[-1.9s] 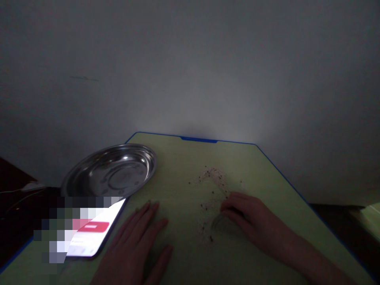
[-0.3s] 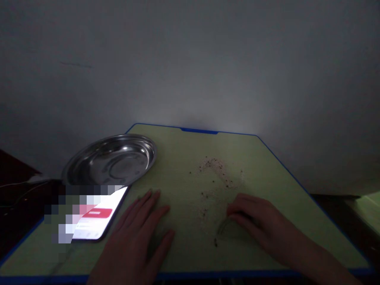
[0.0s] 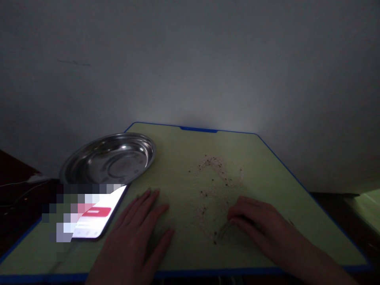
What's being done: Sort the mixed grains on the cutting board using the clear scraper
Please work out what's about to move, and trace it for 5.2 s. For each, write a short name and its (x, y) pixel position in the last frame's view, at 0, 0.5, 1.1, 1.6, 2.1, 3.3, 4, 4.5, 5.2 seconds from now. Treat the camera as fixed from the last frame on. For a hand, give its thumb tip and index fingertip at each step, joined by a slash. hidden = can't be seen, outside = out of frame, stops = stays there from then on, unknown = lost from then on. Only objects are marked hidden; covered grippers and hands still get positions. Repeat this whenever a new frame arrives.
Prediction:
clear plastic scraper: (231, 233) (227, 236) (224, 237) (225, 255) (228, 224) (232, 247) (220, 250) (221, 258) (217, 190)
right hand: (233, 219)/(229, 227) (229, 220)/(225, 228) (225, 224)/(220, 231) (227, 237)/(222, 245) (228, 211)/(226, 219) (232, 228)/(228, 237) (221, 235)/(215, 244) (225, 238)/(218, 246) (221, 179)/(219, 185)

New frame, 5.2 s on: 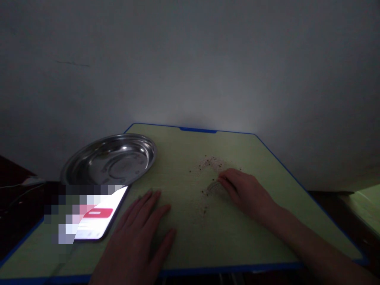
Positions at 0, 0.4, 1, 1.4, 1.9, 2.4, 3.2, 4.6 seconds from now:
clear plastic scraper: (218, 189) (205, 191) (222, 213) (227, 218) (231, 240) (235, 246) (231, 230) (229, 226)
right hand: (221, 178)/(220, 184) (207, 180)/(208, 185) (223, 200)/(224, 208) (228, 206)/(229, 217) (233, 223)/(233, 235) (237, 229)/(237, 243) (233, 214)/(231, 224) (224, 212)/(233, 222)

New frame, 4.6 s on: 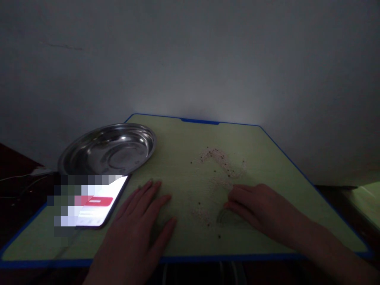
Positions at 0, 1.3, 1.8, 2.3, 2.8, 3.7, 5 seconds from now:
clear plastic scraper: (229, 217) (231, 231) (231, 236) (230, 237) (225, 220) (225, 229) (214, 236)
right hand: (225, 203)/(234, 213) (229, 214)/(235, 225) (230, 219)/(234, 231) (230, 224)/(235, 238) (226, 203)/(230, 216) (224, 216)/(230, 229) (220, 223)/(227, 236)

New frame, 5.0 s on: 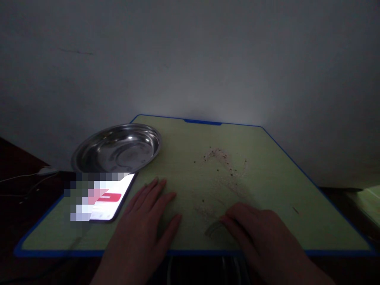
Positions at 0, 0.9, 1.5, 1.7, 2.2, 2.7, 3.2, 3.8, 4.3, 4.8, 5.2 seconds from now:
clear plastic scraper: (218, 230) (222, 195) (216, 228) (203, 230) (228, 194) (218, 203) (218, 206) (213, 209) (209, 219) (216, 241) (215, 228)
mixed grains: (219, 171) (219, 166) (218, 166) (218, 165) (219, 161) stops
right hand: (225, 217)/(231, 231) (224, 182)/(230, 194) (220, 211)/(226, 226) (213, 221)/(215, 234) (230, 181)/(235, 193) (219, 190)/(225, 201) (218, 194)/(226, 208) (214, 194)/(220, 205) (209, 201)/(215, 214) (218, 220)/(223, 236) (216, 212)/(221, 223)

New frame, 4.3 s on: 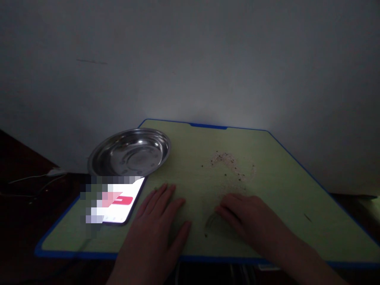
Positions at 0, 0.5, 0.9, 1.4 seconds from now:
clear plastic scraper: (218, 224) (227, 247) (224, 233) (235, 223)
right hand: (218, 206)/(224, 218) (228, 225)/(233, 242) (225, 217)/(230, 229) (236, 210)/(241, 226)

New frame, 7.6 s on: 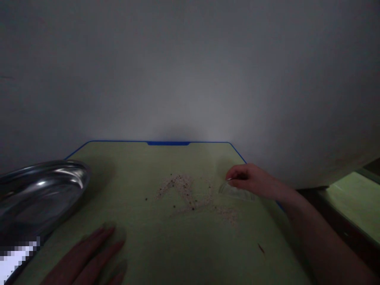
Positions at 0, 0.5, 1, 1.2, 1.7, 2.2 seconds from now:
clear plastic scraper: (235, 190) (227, 201) (228, 239) (229, 243) (218, 251) outside
right hand: (228, 186)/(226, 187) (225, 194)/(223, 198) (229, 231)/(224, 235) (230, 238)/(225, 242) (220, 239)/(212, 241) (188, 269)/(180, 271)

